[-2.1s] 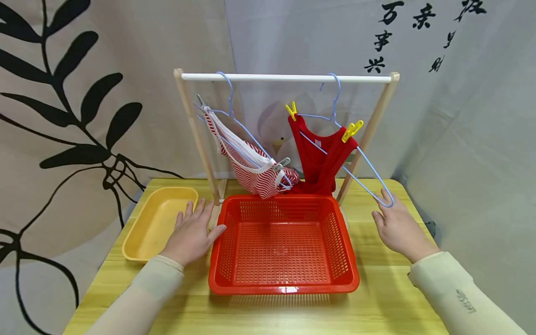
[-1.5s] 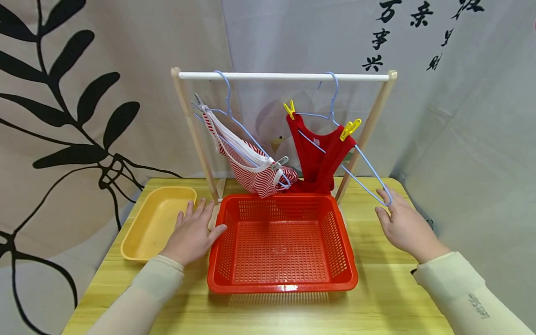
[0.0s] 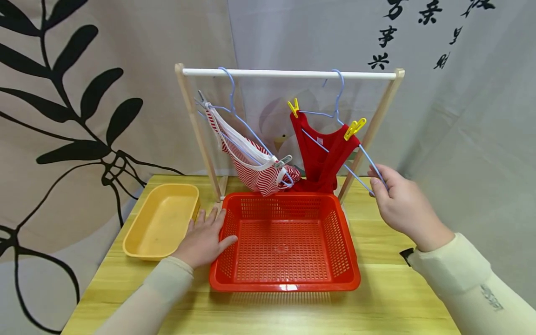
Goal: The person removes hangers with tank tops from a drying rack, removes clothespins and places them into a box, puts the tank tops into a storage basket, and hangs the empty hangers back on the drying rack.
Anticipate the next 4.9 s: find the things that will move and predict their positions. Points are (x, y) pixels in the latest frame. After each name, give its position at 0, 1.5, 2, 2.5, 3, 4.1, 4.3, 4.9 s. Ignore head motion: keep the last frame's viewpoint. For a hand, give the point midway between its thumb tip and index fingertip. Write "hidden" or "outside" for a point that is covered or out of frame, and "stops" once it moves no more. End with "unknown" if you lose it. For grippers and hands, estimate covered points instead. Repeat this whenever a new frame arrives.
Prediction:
blue wire hanger: (342, 140) (349, 133) (357, 131) (358, 130) (358, 146) (357, 192) (355, 198) (348, 213)
red tank top: (322, 158) (326, 152) (330, 150) (329, 150) (332, 161) (335, 196) (334, 198) (327, 208)
yellow clothespin: (294, 107) (295, 97) (303, 91) (300, 87) (299, 102) (295, 156) (293, 164) (285, 186)
yellow clothespin: (355, 128) (370, 125) (381, 125) (384, 126) (385, 144) (384, 191) (383, 196) (377, 209)
right hand: (364, 175) (381, 174) (388, 177) (390, 179) (392, 194) (398, 237) (398, 242) (398, 254)

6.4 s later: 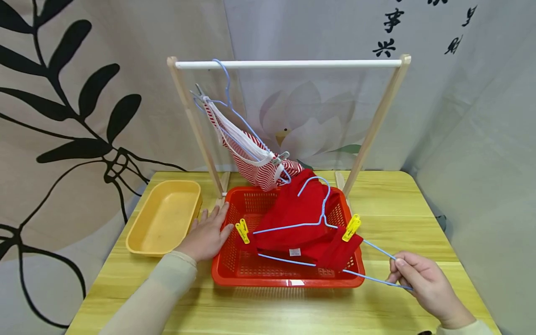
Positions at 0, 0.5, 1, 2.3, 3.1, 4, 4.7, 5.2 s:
yellow clothespin: (243, 231) (247, 232) (250, 235) (251, 235) (253, 238) stops
left hand: (225, 213) (244, 205) (265, 203) (283, 200) (290, 201) (284, 207) (297, 200) (292, 198)

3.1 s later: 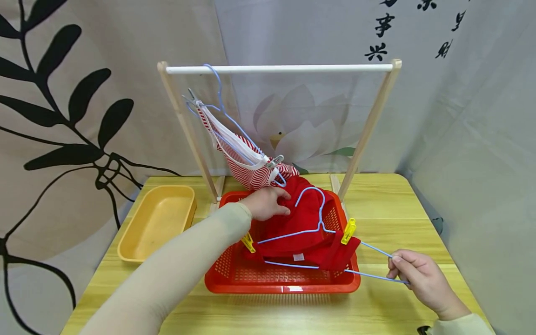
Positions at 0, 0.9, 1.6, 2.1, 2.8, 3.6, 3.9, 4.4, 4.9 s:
left hand: (285, 205) (278, 211) (292, 203) (287, 201) (284, 203) (286, 195) (284, 191) (285, 184) (283, 192)

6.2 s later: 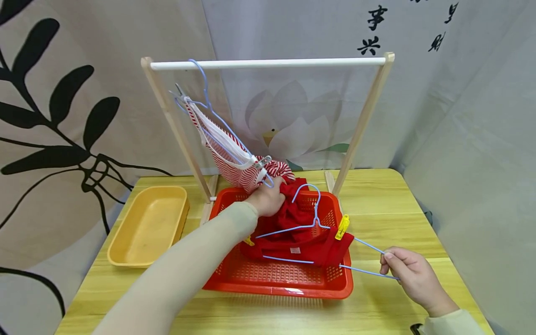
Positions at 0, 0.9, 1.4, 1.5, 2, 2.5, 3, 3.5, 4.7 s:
left hand: (279, 191) (280, 206) (289, 196) (289, 198) (284, 194) (281, 204) (283, 191) (280, 194) (279, 205)

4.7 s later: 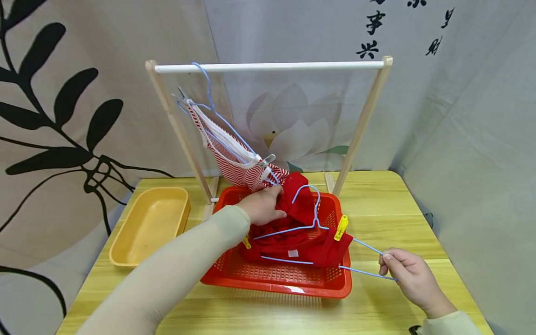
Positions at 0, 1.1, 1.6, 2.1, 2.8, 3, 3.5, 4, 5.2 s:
blue wire hanger: (316, 242) (312, 243) (311, 243) (311, 239) (312, 230) (311, 231) (306, 230) (299, 228) (287, 226)
red tank top: (294, 228) (290, 232) (287, 234) (286, 236) (288, 233) (287, 233) (286, 234) (282, 235) (275, 237)
yellow clothespin: (246, 242) (240, 240) (236, 241) (234, 234) (234, 217) (233, 218) (231, 218) (227, 218) (222, 218)
yellow clothespin: (341, 227) (338, 229) (337, 229) (337, 226) (338, 218) (336, 217) (334, 217) (326, 218) (310, 213)
left hand: (279, 206) (273, 216) (271, 219) (261, 211) (244, 224) (238, 226) (236, 227) (232, 226) (228, 224)
right hand: (378, 260) (373, 260) (372, 259) (370, 257) (368, 251) (366, 251) (363, 249) (354, 245) (338, 239)

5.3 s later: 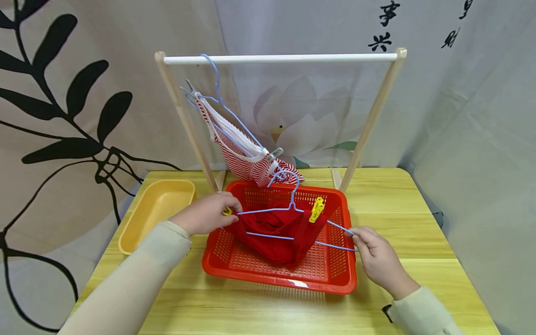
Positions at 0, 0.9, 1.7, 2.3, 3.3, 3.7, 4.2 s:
yellow clothespin: (228, 212) (225, 211) (228, 212) (227, 213) (228, 213) (224, 210) (209, 203)
left hand: (233, 218) (229, 213) (231, 218) (232, 218) (230, 214) (227, 212) (212, 205)

